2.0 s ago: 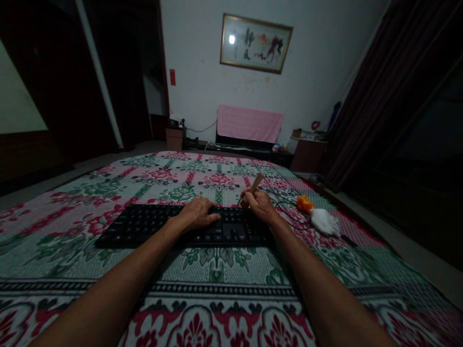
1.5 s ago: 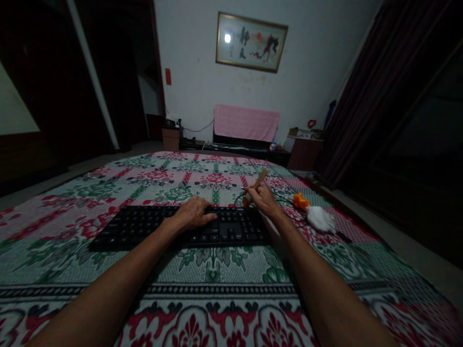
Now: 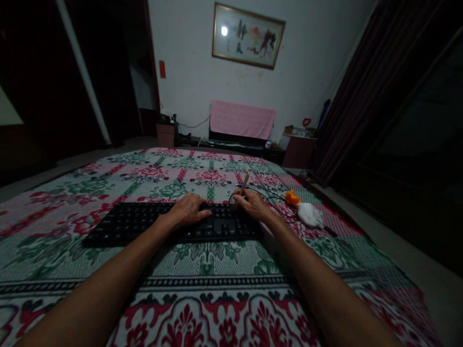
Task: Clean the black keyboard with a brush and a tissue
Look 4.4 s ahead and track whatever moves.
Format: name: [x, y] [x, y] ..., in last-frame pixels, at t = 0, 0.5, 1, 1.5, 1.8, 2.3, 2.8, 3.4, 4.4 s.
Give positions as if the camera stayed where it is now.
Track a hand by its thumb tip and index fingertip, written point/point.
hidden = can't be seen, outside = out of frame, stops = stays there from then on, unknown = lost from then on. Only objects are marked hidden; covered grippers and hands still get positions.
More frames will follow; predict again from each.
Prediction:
small wooden-handled brush: [242, 189] [248, 195] [245, 197] [248, 196] [253, 195] [254, 195] [255, 196] [261, 195] [265, 195]
right hand: [236, 197]/[233, 196] [240, 201]/[237, 199] [238, 201]/[234, 199] [240, 199]/[235, 198] [245, 198]/[240, 196] [246, 199]/[241, 198] [248, 199]/[244, 199] [255, 199]/[250, 200] [256, 195]/[254, 199]

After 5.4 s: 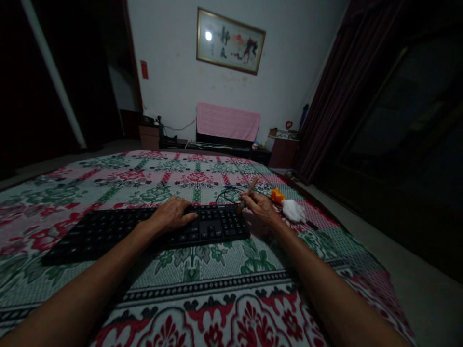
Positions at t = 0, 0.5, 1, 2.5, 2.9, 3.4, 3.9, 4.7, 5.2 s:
small wooden-handled brush: [248, 195] [249, 198] [252, 198] [252, 208] [252, 210] [251, 199] [251, 198] [248, 203] [249, 206]
right hand: [245, 198]/[240, 200] [247, 200]/[241, 208] [248, 201]/[243, 205] [248, 208]/[248, 218] [248, 210]/[248, 220] [245, 201]/[241, 198] [246, 201]/[240, 201] [244, 206]/[241, 211] [243, 208]/[242, 216]

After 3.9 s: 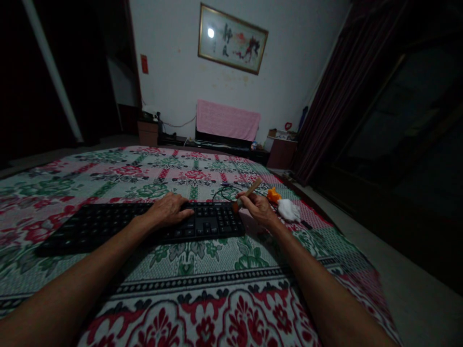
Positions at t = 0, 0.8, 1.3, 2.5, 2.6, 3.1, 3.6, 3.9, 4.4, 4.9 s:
right hand: [242, 198]/[236, 198] [239, 203]/[237, 208] [239, 205]/[237, 212] [242, 198]/[237, 197] [243, 199]/[237, 198] [244, 198]/[238, 197] [242, 199]/[237, 198] [246, 196]/[242, 197] [248, 194]/[244, 202] [246, 199]/[245, 205]

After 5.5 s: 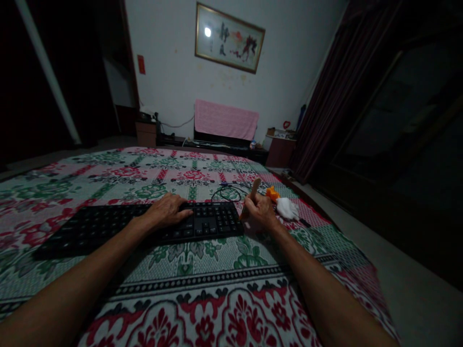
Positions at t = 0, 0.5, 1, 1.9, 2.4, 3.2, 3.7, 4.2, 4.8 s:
small wooden-handled brush: [250, 200] [250, 198] [250, 198] [259, 202] [240, 190] [241, 195] [239, 194] stops
right hand: [247, 199]/[247, 206] [246, 198]/[246, 205] [246, 199]/[246, 206] [253, 200]/[253, 207] [234, 190]/[232, 191] [236, 195]/[231, 197] [235, 193]/[228, 195] stops

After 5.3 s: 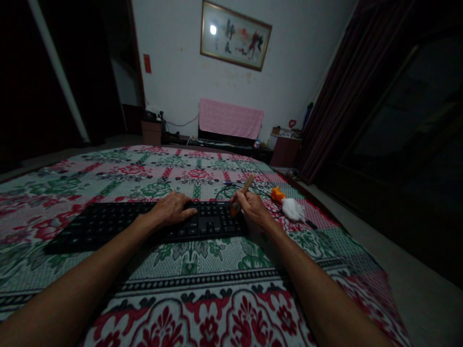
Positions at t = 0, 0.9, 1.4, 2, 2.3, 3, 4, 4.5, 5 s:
right hand: [238, 192]/[232, 201] [238, 197]/[235, 209] [235, 201]/[234, 212] [239, 193]/[237, 202] [236, 192]/[230, 194] [235, 195]/[227, 199] [231, 200]/[225, 210] stops

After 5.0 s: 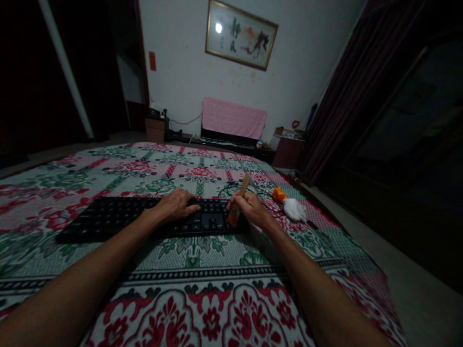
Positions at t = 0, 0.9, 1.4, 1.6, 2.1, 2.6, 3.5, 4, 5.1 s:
right hand: [235, 197]/[230, 206] [237, 199]/[234, 207] [238, 199]/[235, 207] [237, 202]/[235, 210] [234, 197]/[231, 209] [234, 198]/[231, 209] [236, 196]/[234, 204] [234, 203]/[234, 214] [228, 198]/[224, 195]

